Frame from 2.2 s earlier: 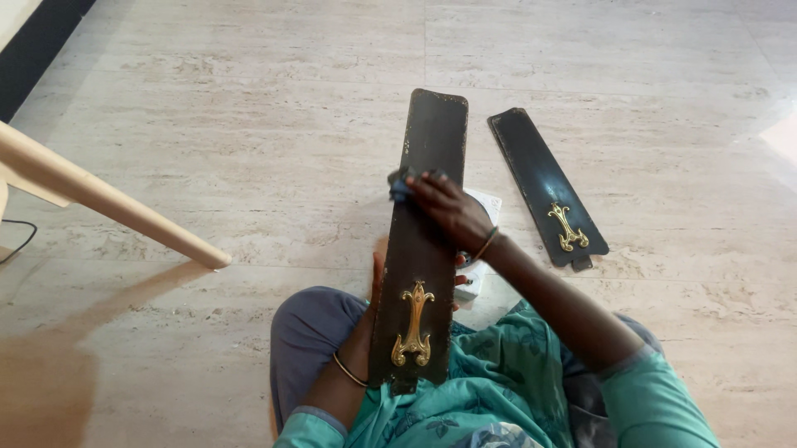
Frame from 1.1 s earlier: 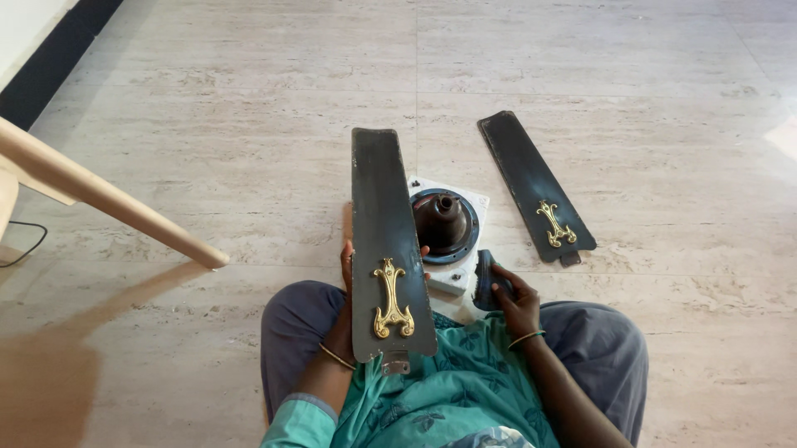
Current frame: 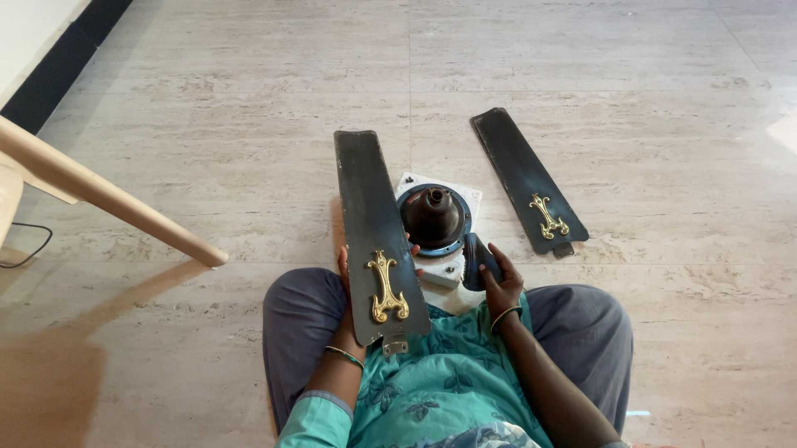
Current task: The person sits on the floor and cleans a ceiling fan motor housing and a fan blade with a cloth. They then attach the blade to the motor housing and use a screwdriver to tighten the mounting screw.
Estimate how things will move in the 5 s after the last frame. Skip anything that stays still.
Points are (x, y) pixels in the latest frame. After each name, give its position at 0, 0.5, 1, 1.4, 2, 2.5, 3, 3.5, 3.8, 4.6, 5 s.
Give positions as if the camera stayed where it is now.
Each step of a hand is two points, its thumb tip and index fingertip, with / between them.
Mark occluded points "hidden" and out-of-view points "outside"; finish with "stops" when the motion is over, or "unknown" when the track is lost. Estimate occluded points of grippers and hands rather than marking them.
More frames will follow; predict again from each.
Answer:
dark fan blade with gold ornament: (375, 234) (376, 232) (376, 229) (378, 227) (378, 223) (391, 226) (392, 230) (395, 229) (397, 231) (379, 228) (381, 229)
dark blue checked cloth: (477, 261) (460, 268) (443, 260) (366, 261) (399, 275) (384, 260) (391, 258) (393, 256) (391, 254) (389, 242) (399, 254)
left hand: (342, 242)/(395, 236) (341, 245)/(394, 239) (341, 245)/(392, 240) (341, 250)/(390, 244) (345, 248)/(400, 240) (360, 250)/(398, 253) (365, 250)/(400, 254) (367, 251)/(396, 254) (366, 253)/(390, 249) (352, 250)/(385, 244) (349, 252)/(386, 245)
right hand: (482, 268)/(490, 247) (468, 273)/(470, 255) (447, 274)/(454, 247) (379, 273)/(372, 245) (420, 291)/(412, 281) (394, 278)/(382, 260) (396, 280)/(388, 261) (395, 271)/(393, 263) (399, 272)/(394, 265) (394, 256)/(388, 243) (403, 268)/(396, 258)

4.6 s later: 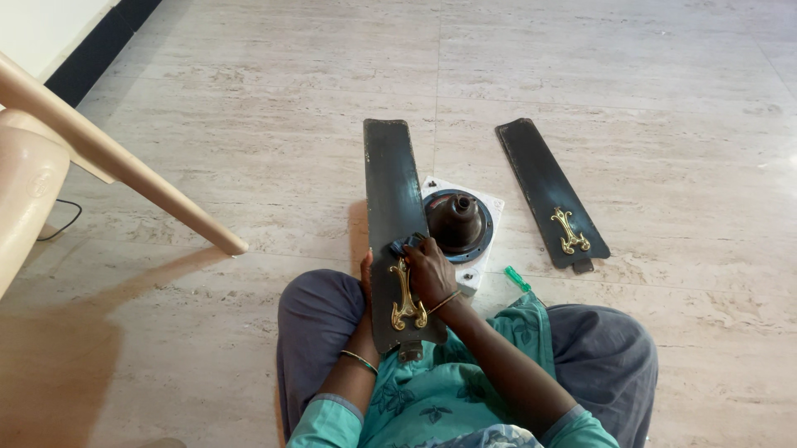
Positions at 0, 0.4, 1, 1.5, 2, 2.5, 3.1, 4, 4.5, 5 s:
dark blue checked cloth: (407, 245) (417, 258) (415, 291) (417, 303) (412, 311) (416, 309) (415, 292) (385, 298) (381, 282) (360, 326)
right hand: (411, 260)/(406, 246) (420, 273)/(413, 262) (421, 305)/(413, 295) (425, 319)/(419, 306) (422, 317)/(416, 303) (420, 307)/(415, 299) (418, 292)/(414, 285) (397, 296)/(394, 290) (394, 284)/(391, 274) (370, 324)/(362, 315)

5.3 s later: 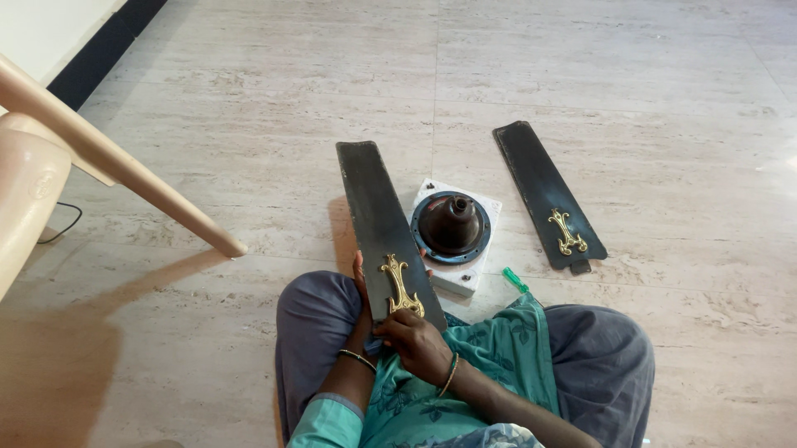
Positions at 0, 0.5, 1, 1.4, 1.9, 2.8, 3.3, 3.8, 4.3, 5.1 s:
dark fan blade with gold ornament: (382, 239) (381, 237) (383, 235) (398, 236) (431, 204) (427, 228) (461, 256) (479, 273) (474, 265) (479, 269)
dark blue checked cloth: (376, 342) (409, 339) (443, 311) (452, 317) (471, 320) (392, 325) (449, 228) (534, 185) (436, 291) (449, 277)
left hand: (357, 252)/(408, 240) (357, 254)/(409, 241) (356, 254)/(408, 240) (367, 253)/(407, 248) (404, 268)/(394, 239) (377, 276)/(439, 264) (399, 274)/(454, 267) (407, 309)/(462, 305) (403, 288)/(455, 283) (419, 299)/(466, 293)
right hand: (389, 341)/(379, 333) (420, 334)/(409, 325) (454, 313)/(447, 302) (438, 320)/(434, 318) (457, 317)/(461, 307) (422, 340)/(394, 323) (442, 263)/(440, 234) (519, 213)/(525, 181) (437, 329)/(420, 304) (457, 308)/(441, 283)

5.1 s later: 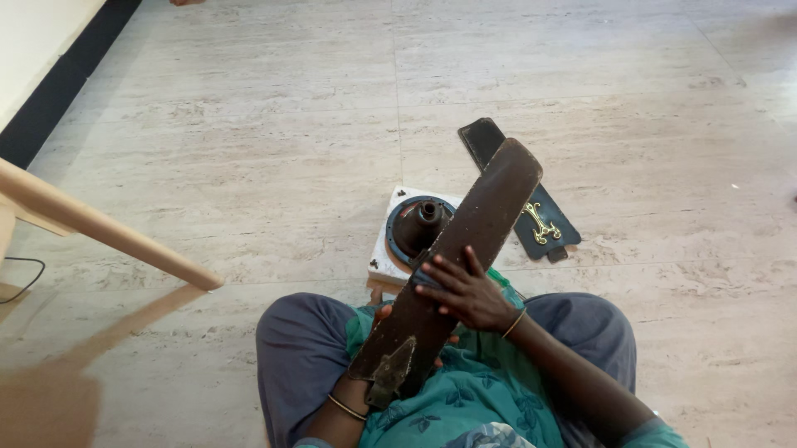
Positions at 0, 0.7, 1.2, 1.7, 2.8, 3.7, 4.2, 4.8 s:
dark fan blade with gold ornament: (453, 265) (460, 280) (428, 253) (445, 260) (363, 218) (351, 231) (352, 234) (341, 224)
dark blue checked cloth: (427, 276) (466, 266) (489, 260) (466, 285) (502, 265) (486, 268) stops
left hand: (396, 303)/(444, 290) (398, 314)/(443, 303) (395, 297)/(436, 282) (401, 301)/(440, 287) (354, 257)/(378, 238) (355, 260)/(362, 244) (362, 256)/(359, 242) (366, 255)/(366, 242)
right hand: (438, 306)/(419, 284) (531, 231)/(532, 220) (535, 258)/(506, 246) (470, 283)/(465, 283) (505, 268)/(507, 256) (488, 272)/(489, 261) stops

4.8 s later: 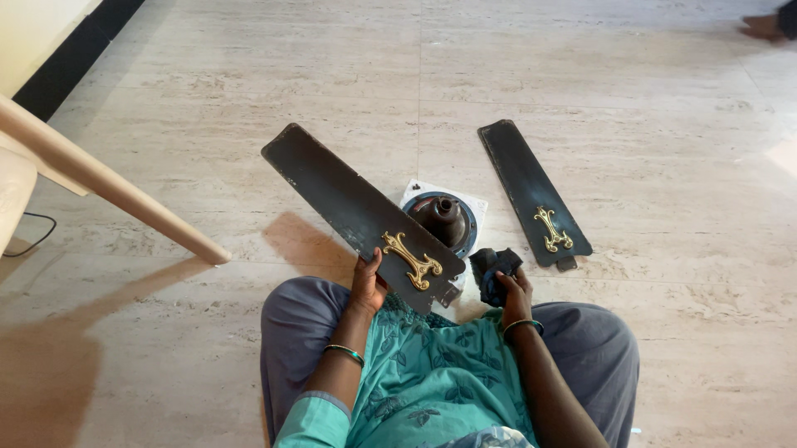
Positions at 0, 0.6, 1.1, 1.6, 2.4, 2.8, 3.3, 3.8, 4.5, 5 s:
dark fan blade with gold ornament: (357, 215) (341, 214) (353, 207) (352, 207) (353, 220) (353, 228) (351, 238) (362, 236) (360, 228) (332, 248)
dark blue checked cloth: (493, 273) (479, 279) (457, 298) (457, 300) (440, 311) (454, 303) (478, 293) (518, 277) (457, 299) (432, 329)
left hand: (379, 249)/(380, 236) (373, 250)/(370, 238) (389, 258)/(380, 241) (390, 257)/(382, 244) (384, 254)/(376, 249) (385, 256)/(381, 249) (377, 253)/(373, 247) (379, 251)/(378, 246) (379, 250)/(380, 248) (349, 264)/(375, 258)
right hand: (500, 274)/(500, 264) (491, 276)/(485, 271) (447, 297)/(449, 292) (443, 301)/(447, 293) (430, 311)/(439, 306) (455, 291)/(451, 293) (487, 274)/(480, 274) (519, 267)/(522, 263) (461, 291)/(461, 279) (434, 314)/(424, 319)

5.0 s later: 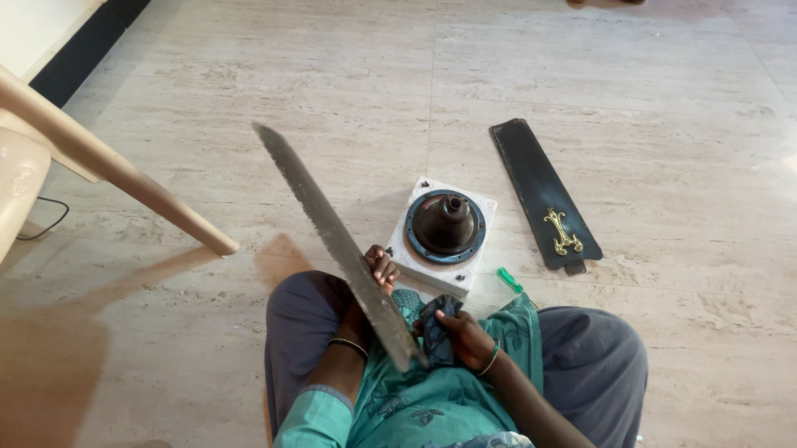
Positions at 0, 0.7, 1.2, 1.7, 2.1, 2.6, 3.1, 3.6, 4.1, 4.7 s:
dark fan blade with gold ornament: (339, 243) (356, 239) (400, 205) (347, 204) (339, 211) (335, 208) (352, 207) (329, 179) (279, 173) (289, 188)
dark blue checked cloth: (437, 327) (447, 326) (490, 300) (514, 288) (508, 289) (500, 289) (501, 267) (519, 238) (533, 272) (530, 276)
left hand: (355, 259)/(382, 255) (360, 245)/(392, 236) (398, 261)/(406, 251) (383, 249)/(383, 238) (375, 245)/(373, 239) (373, 245)/(371, 238) (381, 246)/(380, 237) (362, 221)/(360, 211) (334, 211)/(324, 206) (342, 217)/(330, 211)
right hand: (439, 313)/(429, 317) (439, 324)/(438, 310) (478, 296)/(479, 287) (511, 274)/(507, 268) (506, 275)/(503, 270) (503, 271)/(494, 272) (504, 262)/(504, 252) (519, 239)/(523, 219) (534, 264)/(542, 253) (531, 262)/(541, 256)

